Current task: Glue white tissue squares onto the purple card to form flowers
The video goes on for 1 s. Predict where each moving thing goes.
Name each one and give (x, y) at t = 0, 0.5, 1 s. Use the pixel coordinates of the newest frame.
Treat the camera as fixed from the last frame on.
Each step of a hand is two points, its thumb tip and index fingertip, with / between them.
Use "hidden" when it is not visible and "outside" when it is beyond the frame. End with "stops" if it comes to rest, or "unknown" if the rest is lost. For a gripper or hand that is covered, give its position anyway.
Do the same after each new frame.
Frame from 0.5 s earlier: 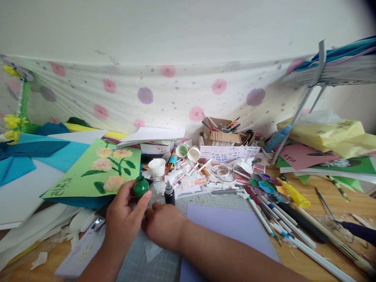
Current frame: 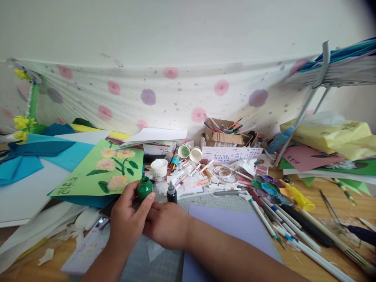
green ink bottle: (145, 189) (159, 201) (164, 206)
translucent nozzle cap: hidden (174, 179) (173, 190)
left hand: (151, 193)/(145, 184) (166, 205)/(163, 192) (169, 209)/(171, 198)
right hand: (145, 231)/(144, 229) (178, 172)/(178, 169) (174, 194)/(175, 190)

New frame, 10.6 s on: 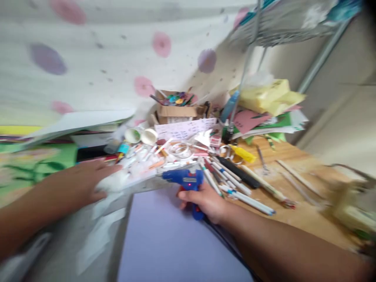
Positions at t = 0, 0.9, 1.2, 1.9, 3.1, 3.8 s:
white paper cup with red print: (115, 182) (110, 175) (110, 178) (93, 161) (88, 172) (68, 167)
clump of white tissue squares: hidden hidden hidden (111, 168) (105, 184) (122, 183)
left hand: (104, 190)/(123, 171) (115, 157)/(110, 158) (120, 163)/(113, 159) (98, 154)/(75, 167) (94, 157)/(89, 161) (58, 142)/(78, 151)

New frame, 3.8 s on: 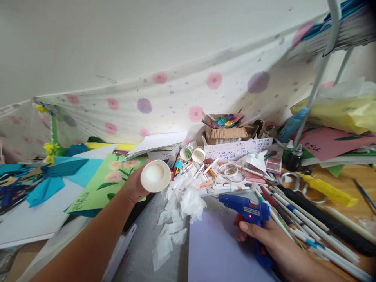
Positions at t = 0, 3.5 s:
blue hot glue gun: (249, 211) outside
white paper cup with red print: (155, 176) (166, 179)
thin blue paintbrush: (364, 196) (267, 187)
left hand: (153, 159)/(159, 165) (228, 256)/(232, 259)
right hand: (240, 221)/(237, 226) (265, 193)/(269, 189)

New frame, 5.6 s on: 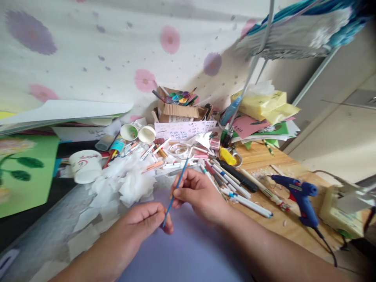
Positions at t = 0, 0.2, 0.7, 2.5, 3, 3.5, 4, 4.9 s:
left hand: (163, 210)/(165, 230) (162, 209)/(168, 228) (166, 217)/(169, 229) (164, 215)/(156, 233) (161, 209)/(158, 231) (158, 209)/(154, 235) (157, 203)/(152, 233) (163, 213)/(157, 238)
right hand: (170, 194)/(177, 190) (170, 194)/(176, 189) (171, 194)/(176, 189) (230, 149)/(227, 147) (231, 156)/(224, 157) (224, 178)/(220, 169) (293, 183)/(289, 186) (251, 186)/(239, 183)

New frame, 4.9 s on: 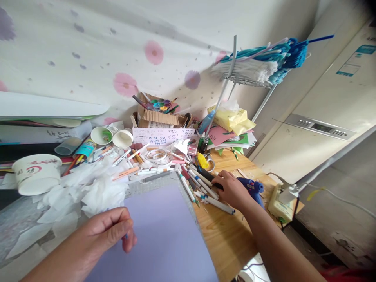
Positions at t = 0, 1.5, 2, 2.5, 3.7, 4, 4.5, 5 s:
left hand: (134, 217)/(126, 245) (128, 207)/(122, 207) (119, 205)/(105, 210) (101, 199)/(95, 203) (120, 209)/(138, 202) (122, 216)/(138, 201) outside/(147, 234) outside/(167, 265)
right hand: (221, 188)/(212, 186) (86, 266)/(104, 275) (106, 253)/(118, 263) (128, 205)/(122, 210) (152, 177)/(152, 184) (134, 200)/(129, 207) (237, 177)/(234, 190) (247, 275)/(249, 281)

